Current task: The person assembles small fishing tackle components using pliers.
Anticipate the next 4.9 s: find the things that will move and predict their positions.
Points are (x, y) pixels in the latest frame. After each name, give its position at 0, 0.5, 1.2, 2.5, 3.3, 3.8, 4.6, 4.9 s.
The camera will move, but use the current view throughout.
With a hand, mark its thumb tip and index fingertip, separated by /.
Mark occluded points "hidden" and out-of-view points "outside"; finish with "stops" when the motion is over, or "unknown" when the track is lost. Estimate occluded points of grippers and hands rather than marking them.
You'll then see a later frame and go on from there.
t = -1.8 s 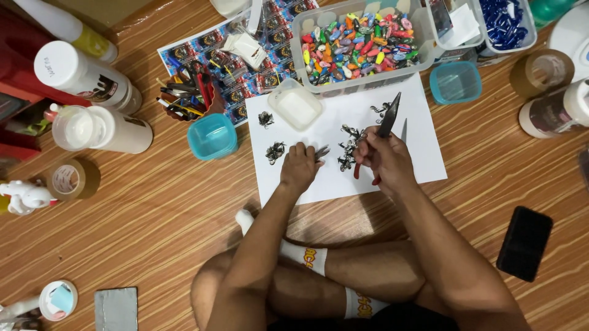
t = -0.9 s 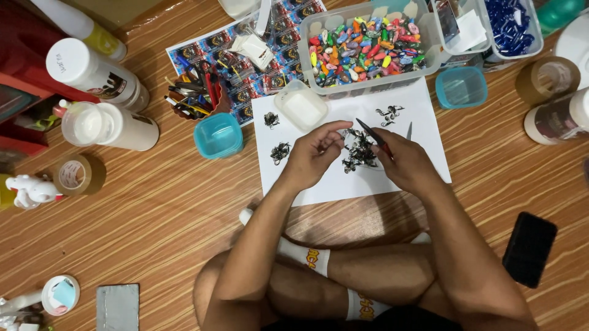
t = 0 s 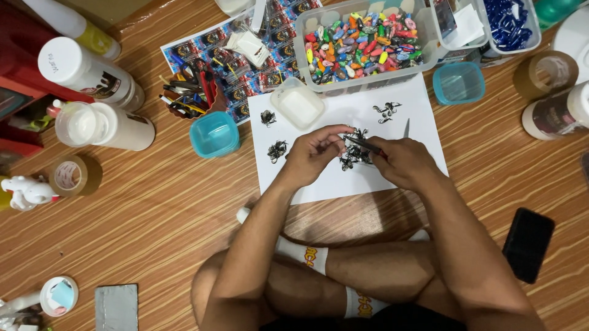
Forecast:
large red-handled needle-nose pliers: (375, 150) (378, 149) (375, 152) (374, 155) (363, 155) (378, 146) (384, 159) (384, 159)
left hand: (341, 148)/(352, 131) (338, 145)/(348, 130) (336, 147)/(348, 130) (336, 150)/(346, 136) (330, 146)/(342, 132) (340, 152)/(345, 147) (346, 138)/(352, 130) (347, 139)/(353, 131)
right hand: (377, 157)/(367, 152) (377, 155)/(367, 142) (373, 157)/(366, 154) (370, 156)/(363, 148) (363, 167)/(358, 158) (357, 156)/(358, 151) stops

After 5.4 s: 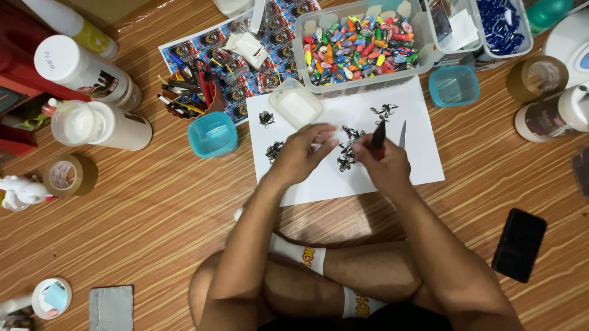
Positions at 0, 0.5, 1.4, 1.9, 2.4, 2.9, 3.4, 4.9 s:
large red-handled needle-nose pliers: (378, 145) (409, 119) (350, 150) (373, 128) (358, 154) (376, 150) (371, 152) (335, 167)
small red-and-black pliers: hidden (312, 157) (310, 130) (325, 134) (315, 127) (324, 138) (319, 141) (303, 138)
small dark snap swivel: hidden hidden hidden (347, 133) (335, 144) (348, 130) (347, 133) (326, 132)
left hand: (333, 144)/(334, 129) (306, 171)/(302, 153) (312, 141)/(316, 126) (337, 139)/(336, 134) (333, 136)/(331, 131) (323, 145)/(330, 135) (322, 150)/(323, 146) (308, 141)/(298, 145)
right hand: (355, 148)/(358, 145) (393, 125)/(393, 121) (351, 153)/(353, 147) (355, 136)/(357, 137) (340, 148)/(342, 146) (357, 141)/(360, 144) (354, 141)/(357, 145) (336, 172)/(334, 138)

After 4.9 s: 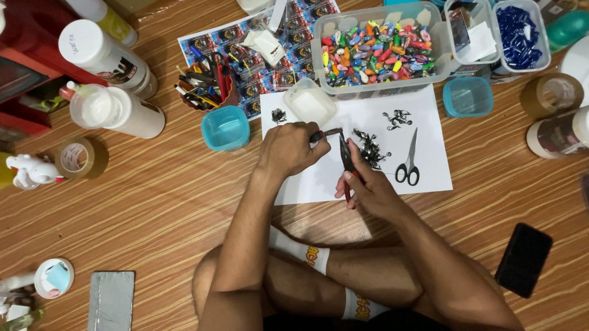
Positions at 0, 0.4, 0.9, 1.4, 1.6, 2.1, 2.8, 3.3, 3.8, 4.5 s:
large red-handled needle-nose pliers: (348, 167) (352, 168) (353, 172) (346, 169) (346, 169) (368, 158) (396, 142) (393, 142) (387, 133) (387, 152)
small red-and-black pliers: (318, 136) (319, 136) (318, 136) (317, 134) (317, 134) (318, 138) (330, 142) (342, 143) (341, 140) (332, 140)
small dark snap swivel: (341, 132) (345, 131) (343, 133) (342, 133) (342, 133) (344, 139) (357, 140) (365, 141) (360, 138) (352, 135)
left hand: (323, 139)/(311, 143) (334, 133)/(316, 138) (335, 137)/(319, 137) (333, 135)/(316, 136) (333, 136)/(315, 137) (336, 138)/(318, 141) (338, 146)/(330, 141) (352, 138)/(359, 141) (355, 150)/(361, 135) (350, 144)/(355, 128)
right hand: (348, 173)/(349, 139) (355, 169)/(351, 136) (356, 170)/(352, 139) (344, 175)/(353, 138) (345, 173)/(353, 138) (364, 160)/(359, 144) (379, 139)/(376, 142) (381, 140)/(376, 143) (377, 145)/(377, 123) (390, 163)/(377, 144)

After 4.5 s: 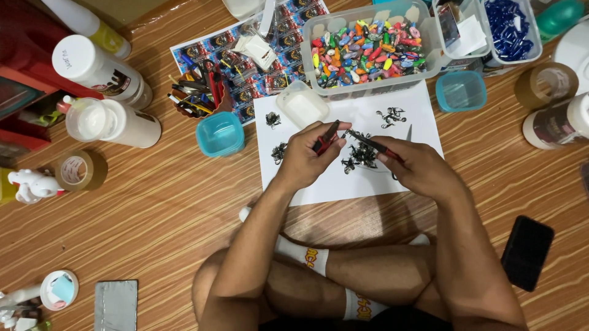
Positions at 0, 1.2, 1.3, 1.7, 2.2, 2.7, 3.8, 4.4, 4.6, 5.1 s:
small red-and-black pliers: (325, 140) (325, 140) (325, 140) (321, 139) (330, 140) (326, 133) (317, 131) (317, 130) (319, 130) (327, 134)
small dark snap swivel: (345, 133) (341, 134) (340, 134) (336, 134) (350, 146) (347, 149) (341, 144) (339, 147) (339, 147) (343, 153)
left hand: (343, 143)/(347, 127) (336, 145)/(344, 133) (335, 145)/(345, 134) (329, 144)/(337, 130) (340, 151)/(342, 145) (345, 142)/(345, 135) (339, 138)/(338, 129) (338, 140)/(336, 129) (340, 140)/(336, 131) (347, 140)/(345, 142)
right hand: (384, 159)/(371, 141) (368, 162)/(367, 159) (366, 160)/(366, 160) (368, 162)/(364, 153) (357, 151)/(358, 145) (350, 157)/(354, 148) (375, 153)/(373, 146) (387, 161)/(378, 149) (386, 158)/(378, 150) (389, 157)/(385, 150)

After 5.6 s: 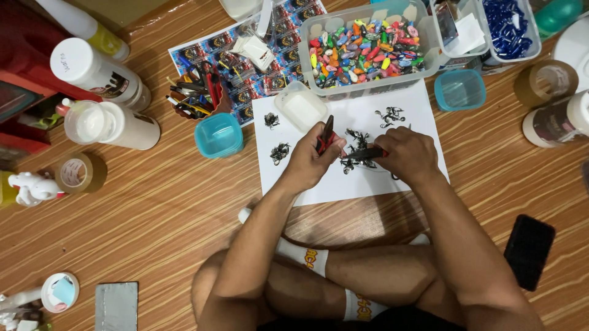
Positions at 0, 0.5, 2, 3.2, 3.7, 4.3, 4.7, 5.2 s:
large red-handled needle-nose pliers: (375, 153) (375, 151) (351, 148) (383, 128) (388, 128) (387, 127) (389, 127) (393, 127)
small red-and-black pliers: (325, 137) (321, 134) (319, 130) (331, 137) (334, 137) (333, 135) (333, 135) (338, 141)
left hand: (343, 141)/(339, 144) (343, 139)/(339, 140) (321, 129)/(330, 130) (346, 145)/(343, 134) (349, 146)/(347, 133) (349, 142)/(347, 131) (348, 144)/(347, 134) (349, 149)/(349, 138)
right hand: (378, 148)/(381, 147) (384, 159)/(371, 143) (356, 150)/(349, 137) (354, 140)/(361, 129) (356, 138)/(362, 127) (356, 141)/(362, 129) (357, 140)/(363, 128) (362, 136)/(369, 125)

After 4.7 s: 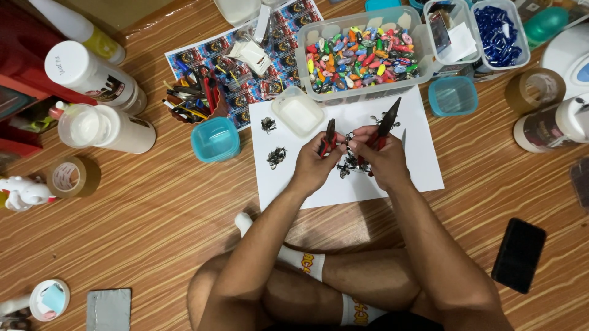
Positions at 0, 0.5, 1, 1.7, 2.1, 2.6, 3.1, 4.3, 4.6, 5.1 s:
large red-handled needle-nose pliers: (383, 133) (386, 133) (385, 132) (383, 133) (383, 133) (367, 148) (368, 155) (343, 135) (336, 115) (304, 102)
small red-and-black pliers: (329, 141) (333, 147) (328, 145) (310, 132) (327, 143) (320, 137) (326, 149) (306, 139) (312, 149) (263, 139)
small dark snap swivel: (349, 138) (353, 135) (352, 135) (341, 139) (349, 147) (343, 136) (345, 142) (322, 137) (316, 122) (291, 112)
left hand: (343, 149)/(342, 140) (344, 154)/(344, 144) (345, 150)/(339, 139) (329, 137)/(324, 130) (343, 150)/(340, 143) (337, 146)/(336, 137) (330, 155)/(332, 152) (305, 143)/(304, 137) (307, 144)/(311, 138) (270, 141)/(268, 139)
right hand: (352, 145)/(358, 135) (356, 142)/(363, 131) (355, 143)/(362, 132) (353, 145)/(359, 135) (355, 145)/(359, 135) (344, 146)/(347, 144) (350, 149)/(354, 153) (330, 139)/(326, 135) (324, 125)/(322, 125) (299, 115)/(300, 117)

